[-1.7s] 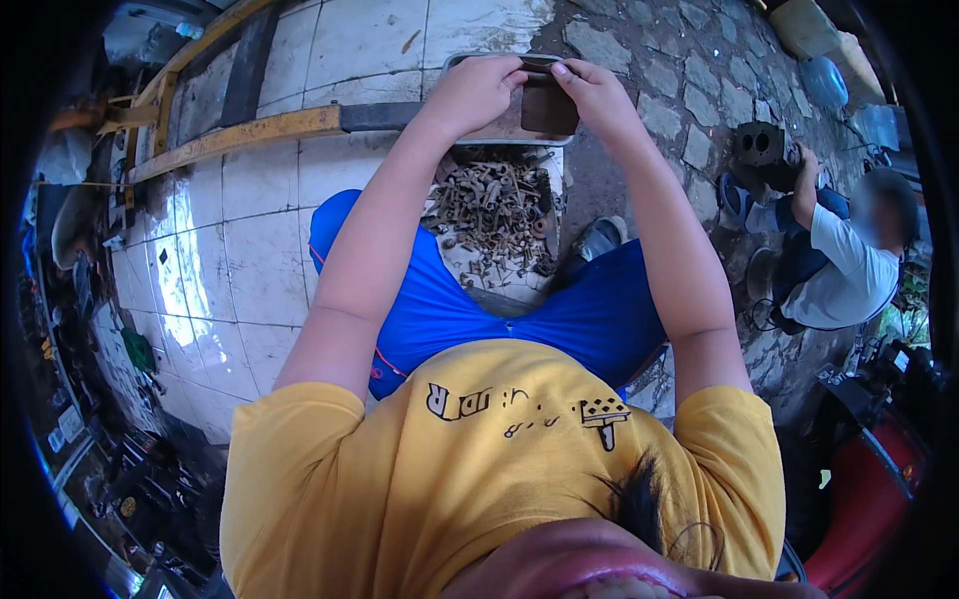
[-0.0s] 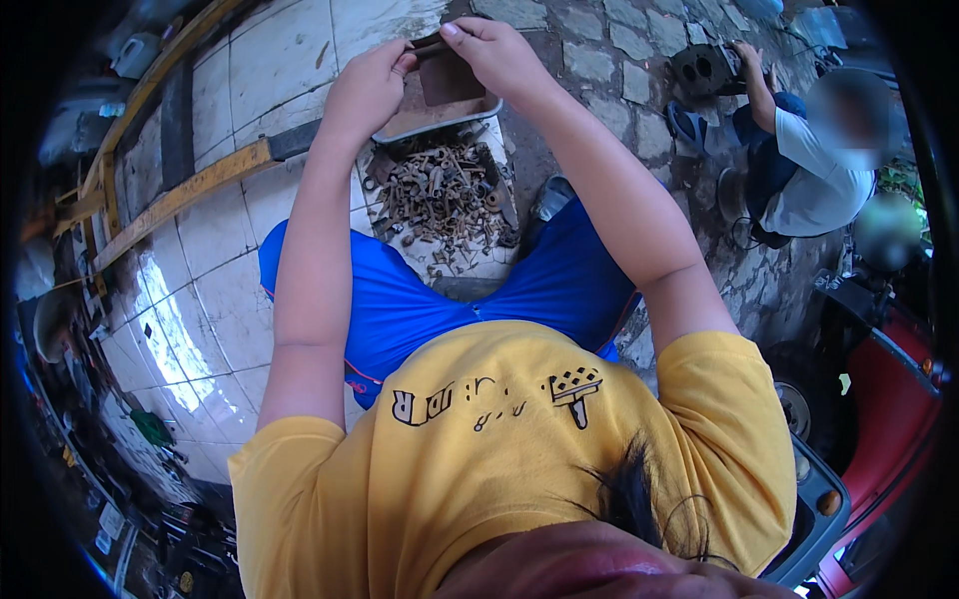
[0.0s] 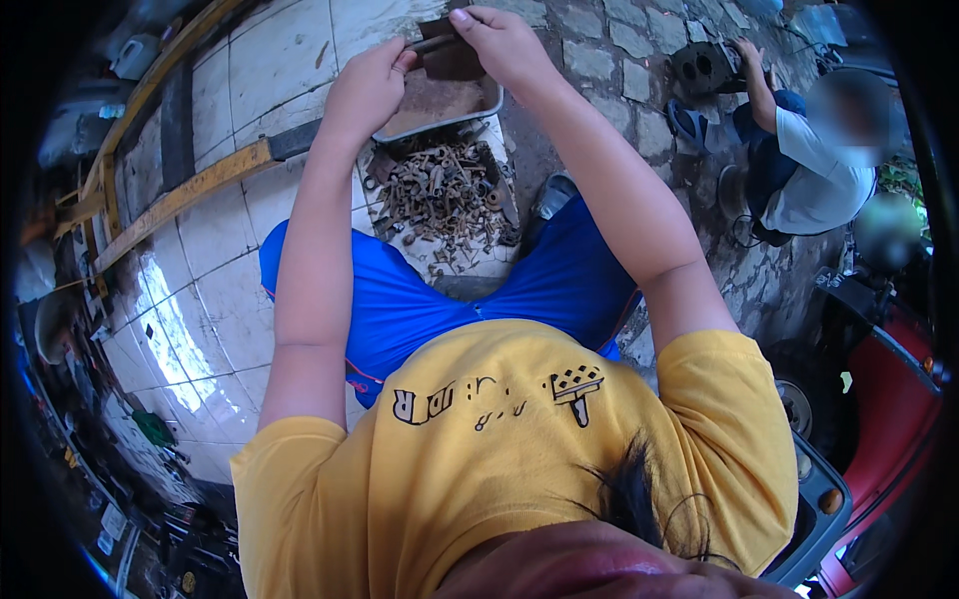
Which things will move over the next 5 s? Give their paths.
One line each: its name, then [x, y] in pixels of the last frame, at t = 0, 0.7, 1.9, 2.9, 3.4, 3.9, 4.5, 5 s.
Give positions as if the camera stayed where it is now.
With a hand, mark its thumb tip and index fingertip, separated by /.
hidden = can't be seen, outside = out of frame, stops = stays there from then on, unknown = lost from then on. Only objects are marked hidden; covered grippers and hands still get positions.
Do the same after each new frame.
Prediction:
brown sandpaper piece: [450, 54] [452, 45] [441, 82] [440, 72] [447, 55] [448, 58] [449, 54] [448, 73]

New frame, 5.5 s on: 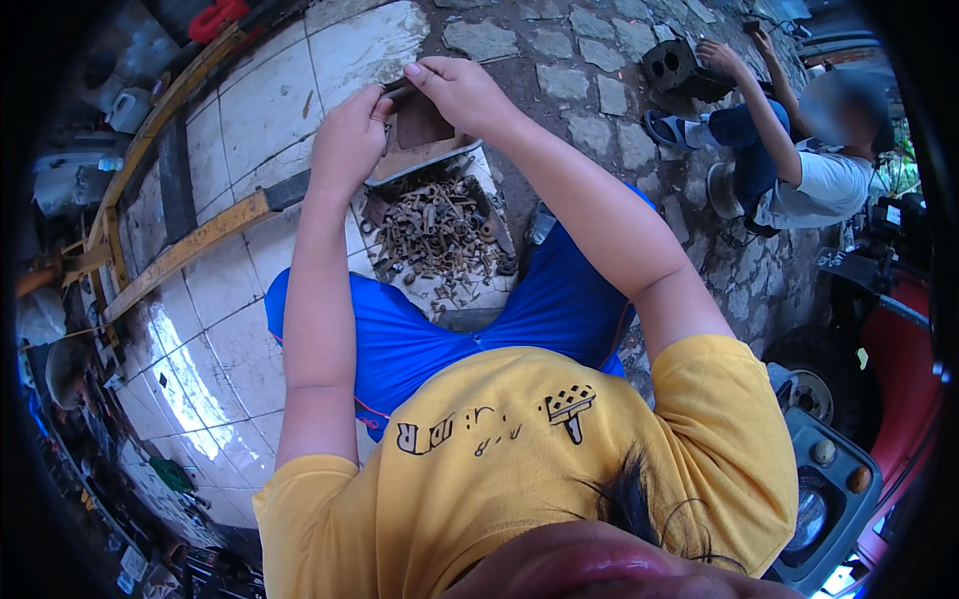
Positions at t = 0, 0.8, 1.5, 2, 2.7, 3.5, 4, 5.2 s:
long metal bolt: [396, 91] [403, 91] [399, 96] [392, 89] [394, 99] [376, 101] [382, 99] [384, 109]
right hand: [407, 69]/[410, 77] [410, 73]/[412, 82] [421, 68]/[409, 79] [422, 63]/[405, 76] [413, 94]/[398, 87] [402, 88]/[399, 81] [405, 83]/[403, 76] [400, 95]/[396, 93]

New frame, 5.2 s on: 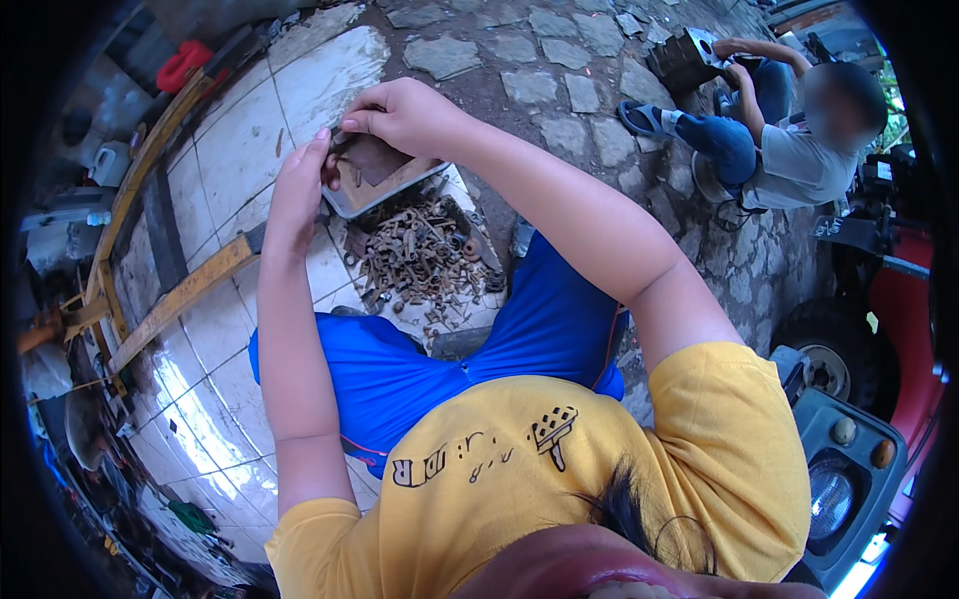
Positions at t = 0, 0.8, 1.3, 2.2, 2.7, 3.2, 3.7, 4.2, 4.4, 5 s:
left hand: [321, 132]/[334, 156] [329, 129]/[330, 147] [324, 129]/[328, 144] [322, 131]/[330, 154] [333, 128]/[344, 154] [332, 131]/[341, 156] [328, 137]/[340, 169] [340, 140]/[338, 151] [326, 135]/[338, 163] [323, 133]/[340, 161]
right hand: [347, 129]/[345, 126] [346, 123]/[344, 113] [347, 121]/[345, 113] [347, 119]/[344, 109] [354, 116]/[348, 107] [352, 117]/[350, 109] [351, 124]/[350, 116] [359, 108]/[354, 114] [349, 122]/[342, 110] [350, 113]/[350, 102]

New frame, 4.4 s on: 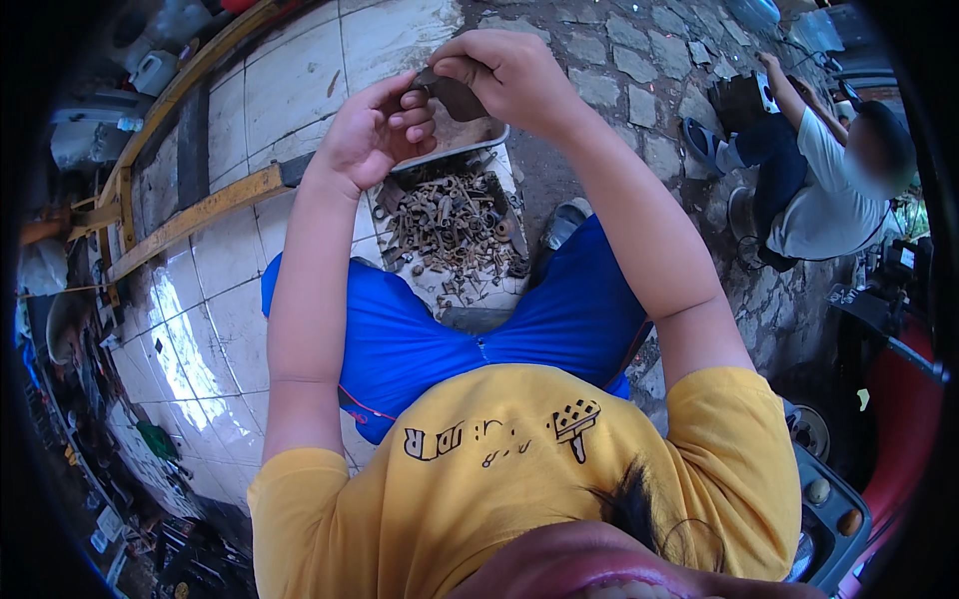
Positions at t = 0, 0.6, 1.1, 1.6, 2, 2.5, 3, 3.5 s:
long metal bolt: [418, 85] [415, 80] [420, 76] [404, 84] [421, 69] [425, 69] stops
left hand: [408, 73]/[412, 105] [405, 71]/[414, 103] [402, 64]/[409, 100] [400, 69]/[410, 103] [406, 70]/[400, 93] [417, 73]/[399, 75] [423, 64]/[404, 85] [425, 72]/[414, 77]
right hand: [439, 66]/[433, 53] [441, 58]/[441, 49] [437, 53]/[436, 51] [437, 61]/[432, 58] [441, 51]/[438, 57] [452, 43]/[442, 55] [454, 37]/[441, 43] [464, 46]/[454, 53]

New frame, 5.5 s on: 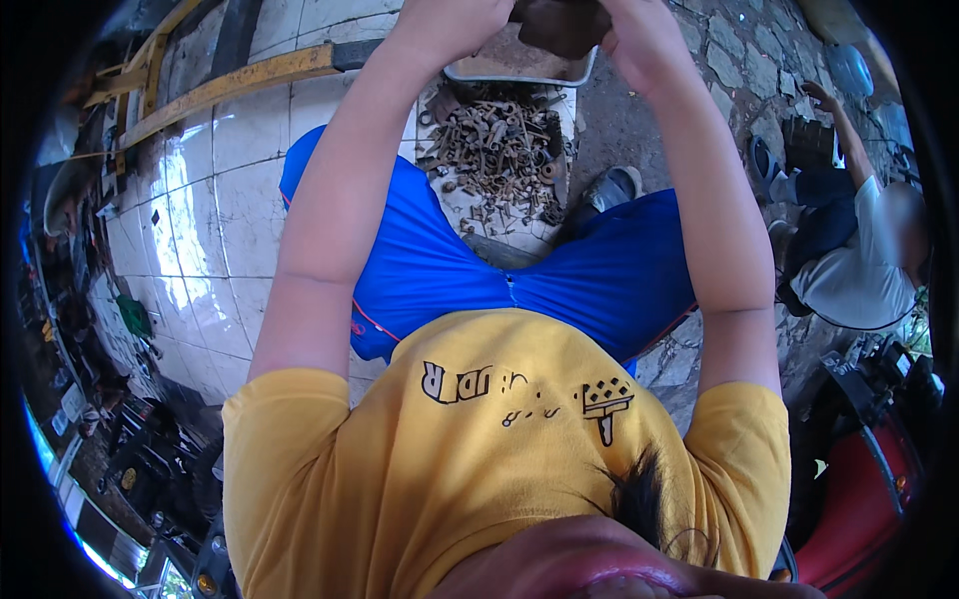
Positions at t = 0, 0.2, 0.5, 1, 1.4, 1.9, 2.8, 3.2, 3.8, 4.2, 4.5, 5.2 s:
brown sandpaper piece: [562, 27] [567, 22] [564, 18] [562, 27] [557, 34] [578, 11] [661, 30] [620, 60] [525, 48] [533, 51] [555, 57] [559, 59]
long metal bolt: hidden outside outside outside outside outside outside outside [529, 35] [538, 40] [543, 44] [556, 52]
left hand: outside outside outside outside outside outside outside outside [520, 44]/[506, 39] [530, 67]/[509, 65] [544, 61]/[522, 60] [546, 50]/[527, 49]
right hand: outside outside outside outside outside outside [706, 19]/[681, 5] [670, 51]/[640, 30] [546, 32]/[526, 16] [549, 49]/[531, 36] [563, 54]/[547, 40] [578, 55]/[560, 38]

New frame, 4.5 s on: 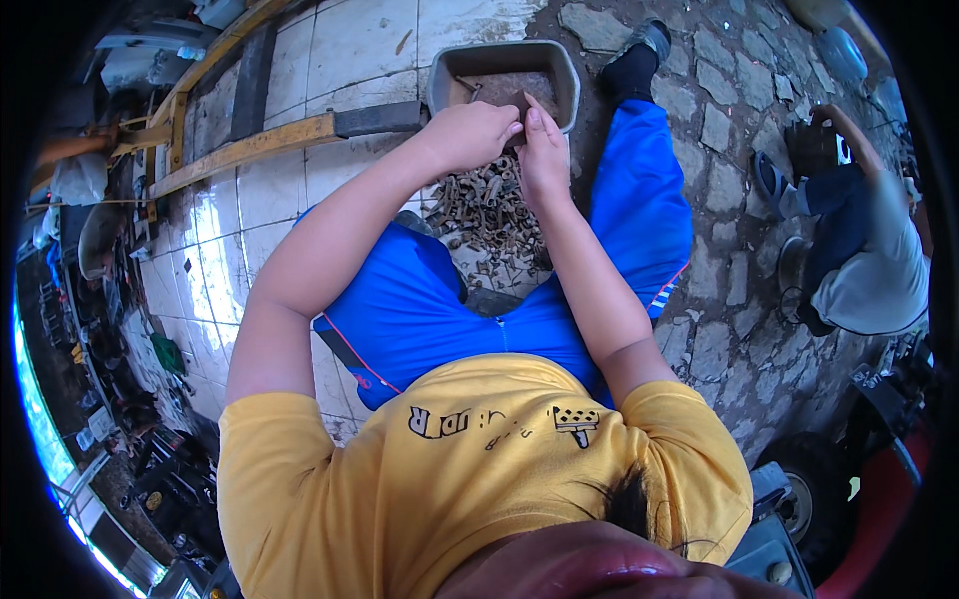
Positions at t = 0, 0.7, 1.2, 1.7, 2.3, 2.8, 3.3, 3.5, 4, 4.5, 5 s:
brown sandpaper piece: [527, 114] [527, 117] [528, 96] [503, 114] [513, 104] [534, 115] [546, 108] [550, 108] [549, 107] [550, 107] [542, 113]
long metal bolt: [508, 105] [524, 110] [523, 95] [514, 96] [504, 98] [516, 111] [519, 108] [520, 106] [522, 105] [508, 82] [519, 105]
left hand: [513, 122]/[495, 123] [513, 110]/[498, 111] [518, 98]/[511, 101] [494, 107]/[487, 108] [503, 105]/[493, 108] [500, 111]/[494, 110] [510, 110]/[496, 109] [509, 109]/[495, 107] [514, 105]/[501, 102] [506, 88]/[495, 75] [521, 110]/[518, 87]
right hand: [533, 111]/[520, 97] [542, 111]/[527, 95] [532, 109]/[531, 84] [509, 113]/[508, 96] [521, 107]/[517, 95] [572, 100]/[544, 89] [582, 104]/[554, 87] [585, 103]/[556, 87] [582, 104]/[554, 86] [594, 101]/[565, 84] [546, 106]/[538, 93]

